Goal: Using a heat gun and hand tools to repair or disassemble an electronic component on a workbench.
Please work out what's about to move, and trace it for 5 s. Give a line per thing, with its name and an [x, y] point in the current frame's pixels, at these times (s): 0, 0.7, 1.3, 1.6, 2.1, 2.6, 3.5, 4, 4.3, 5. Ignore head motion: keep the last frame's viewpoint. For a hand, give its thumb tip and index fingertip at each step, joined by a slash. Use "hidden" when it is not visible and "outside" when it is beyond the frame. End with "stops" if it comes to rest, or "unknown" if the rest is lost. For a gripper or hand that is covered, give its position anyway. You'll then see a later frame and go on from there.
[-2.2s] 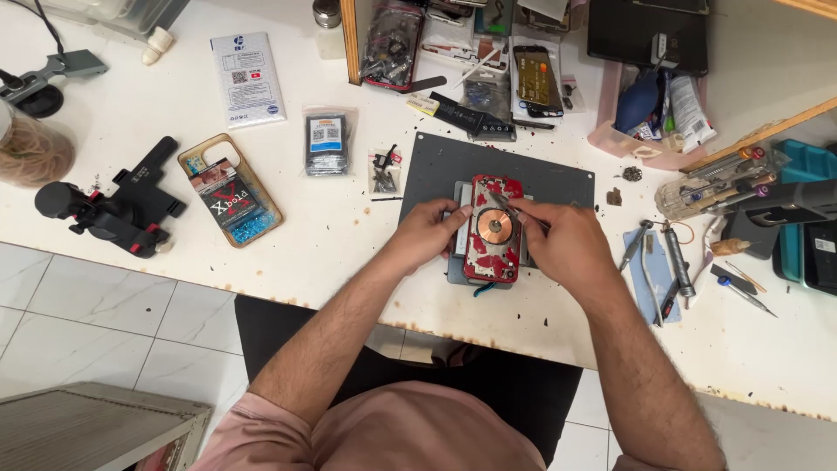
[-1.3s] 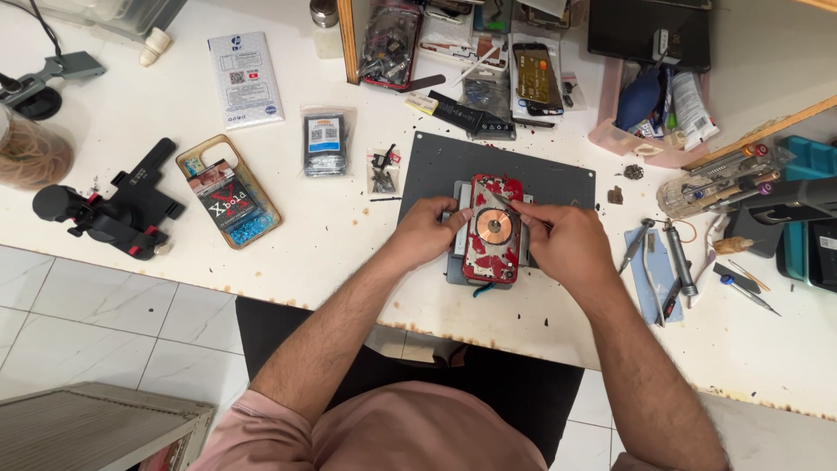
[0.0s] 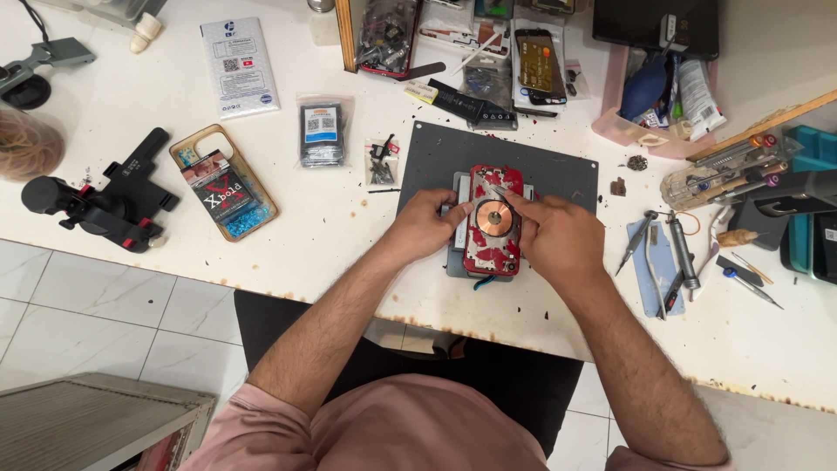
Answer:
thin metal blade tool: [506, 200] [507, 199] [513, 195] [517, 194] [524, 192] [549, 187] [514, 182] [502, 194] [501, 187] [501, 176]
right hand: [534, 217]/[509, 199] [532, 214]/[515, 198] [536, 212]/[522, 199] [540, 210]/[526, 198] [550, 208]/[524, 195] [547, 201]/[546, 197] [525, 194]/[519, 182] [517, 205]/[513, 191] [518, 197]/[514, 184] [513, 187]/[510, 173]

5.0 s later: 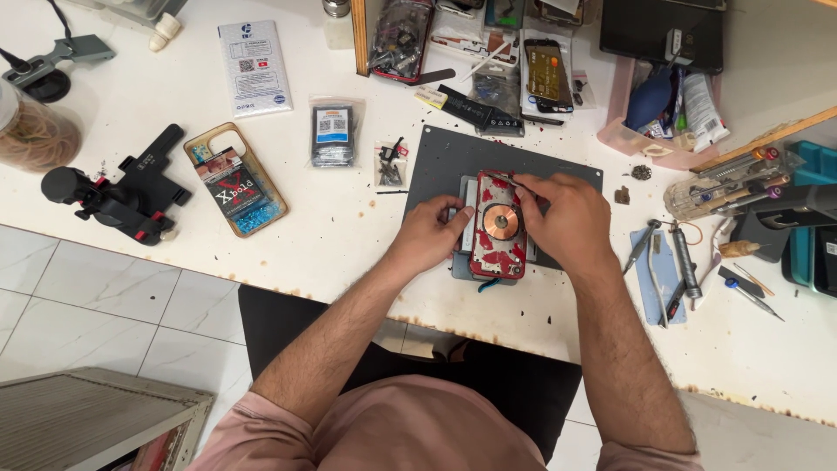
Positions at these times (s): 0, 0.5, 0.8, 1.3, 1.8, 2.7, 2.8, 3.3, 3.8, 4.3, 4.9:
left hand: [466, 212]/[461, 211] [470, 211]/[466, 192] [472, 210]/[468, 185] [472, 210]/[468, 184] [471, 209]/[468, 183] [472, 210]/[468, 184] [472, 210]/[468, 183] [471, 209]/[466, 184] stops
right hand: [521, 191]/[518, 178] [534, 208]/[524, 192] [539, 203]/[526, 188] [535, 197]/[521, 185] [536, 198]/[523, 188] [531, 195]/[522, 181] [532, 194]/[522, 181] [538, 194]/[531, 182] stops

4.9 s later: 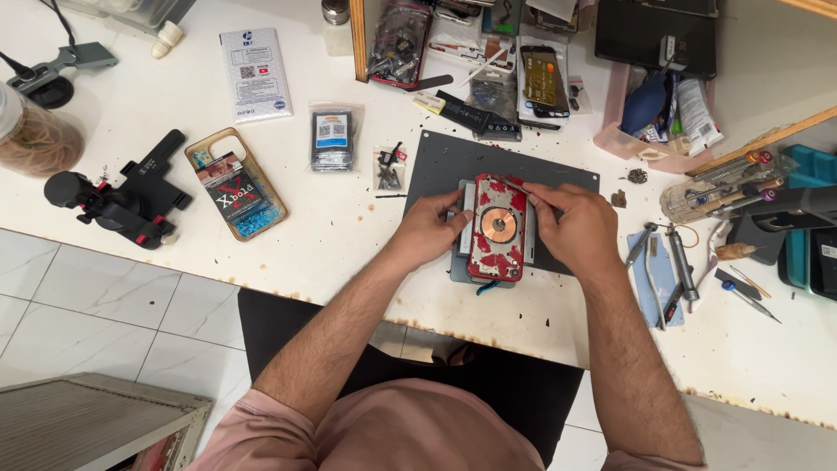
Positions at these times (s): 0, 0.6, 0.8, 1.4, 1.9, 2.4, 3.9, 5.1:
thin metal blade tool: [518, 186] [515, 186] [515, 185] [520, 187] [514, 184] [520, 185] [515, 183] [544, 220]
left hand: [467, 213]/[463, 194] [466, 213]/[461, 194] [467, 213]/[462, 193] [468, 213]/[463, 193] [467, 213]/[462, 192] [464, 212]/[459, 193] [468, 213]/[462, 194] [473, 194]/[466, 193]
right hand: [535, 198]/[526, 189] [537, 199]/[527, 188] [536, 197]/[526, 188] [533, 196]/[524, 188] [532, 194]/[523, 187] [537, 194]/[527, 186] [533, 194]/[524, 185] [538, 236]/[532, 252]

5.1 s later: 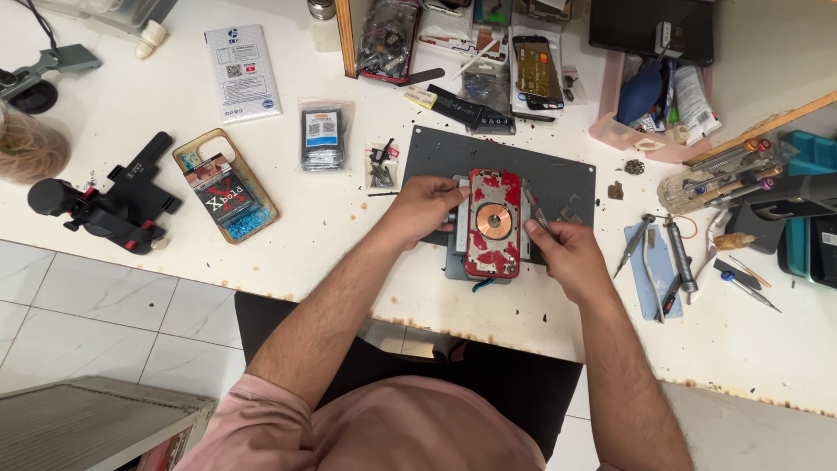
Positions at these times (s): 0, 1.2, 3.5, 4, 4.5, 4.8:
red phone clamped in metal holder: [493, 224] [495, 222] [526, 222] stops
thin metal blade tool: [539, 213] [538, 194] hidden hidden hidden hidden
left hand: [466, 188]/[460, 187] [465, 237]/[457, 233] [406, 264]/[407, 257] [402, 263]/[404, 260] [466, 233]/[472, 219] [587, 222]/[635, 138]
right hand: [534, 229]/[528, 246] [551, 209]/[547, 205] unknown

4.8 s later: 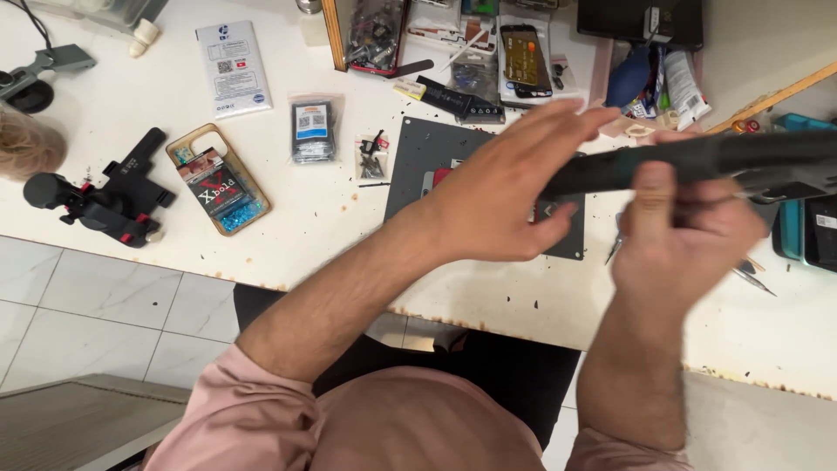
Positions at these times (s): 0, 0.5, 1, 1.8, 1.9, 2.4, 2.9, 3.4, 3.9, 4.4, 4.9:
thin metal blade tool: hidden [666, 173] [602, 246] [595, 273] stops
black heat gun with hose: [615, 170] [533, 119] [514, 113] [524, 111] stops
left hand: [563, 203]/[605, 114] [556, 145]/[536, 140] [535, 128]/[516, 141] [547, 123]/[512, 144] [544, 124]/[522, 143] [547, 115]/[515, 141] [551, 114]/[514, 143] [554, 113]/[513, 145] [547, 114]/[505, 143] [549, 109]/[506, 138] [547, 113]/[517, 140]
right hand: [656, 158]/[659, 136] [614, 182]/[629, 163] [589, 257]/[581, 258] [597, 293]/[601, 280] stops

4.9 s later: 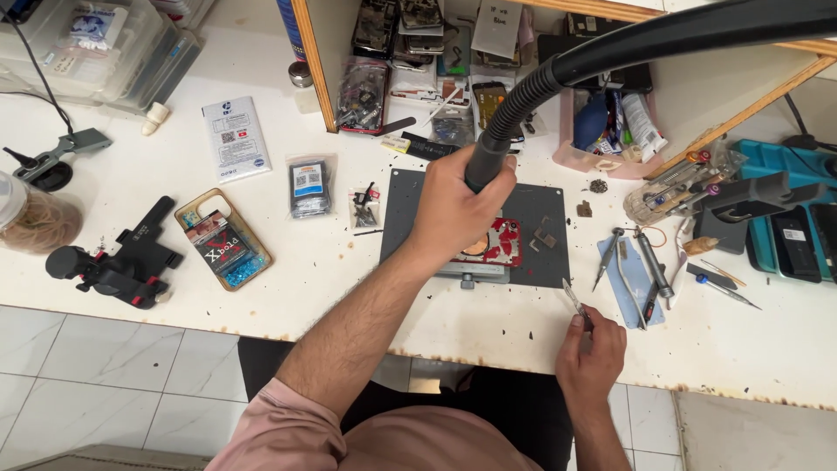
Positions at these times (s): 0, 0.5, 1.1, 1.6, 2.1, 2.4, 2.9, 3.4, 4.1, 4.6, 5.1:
thin metal blade tool: [575, 300] [575, 300] [574, 299] [574, 298] [574, 300] [574, 299] [574, 299] [575, 299] [534, 268] [527, 268] [475, 276]
right hand: [580, 319]/[584, 308] [580, 320]/[583, 308] [580, 320]/[584, 309] [580, 320]/[583, 309] [580, 320]/[584, 309] [580, 320]/[584, 309] [580, 319]/[583, 309] [580, 319]/[583, 309] [550, 286]/[549, 272] [536, 281]/[533, 271] [500, 290]/[488, 280]

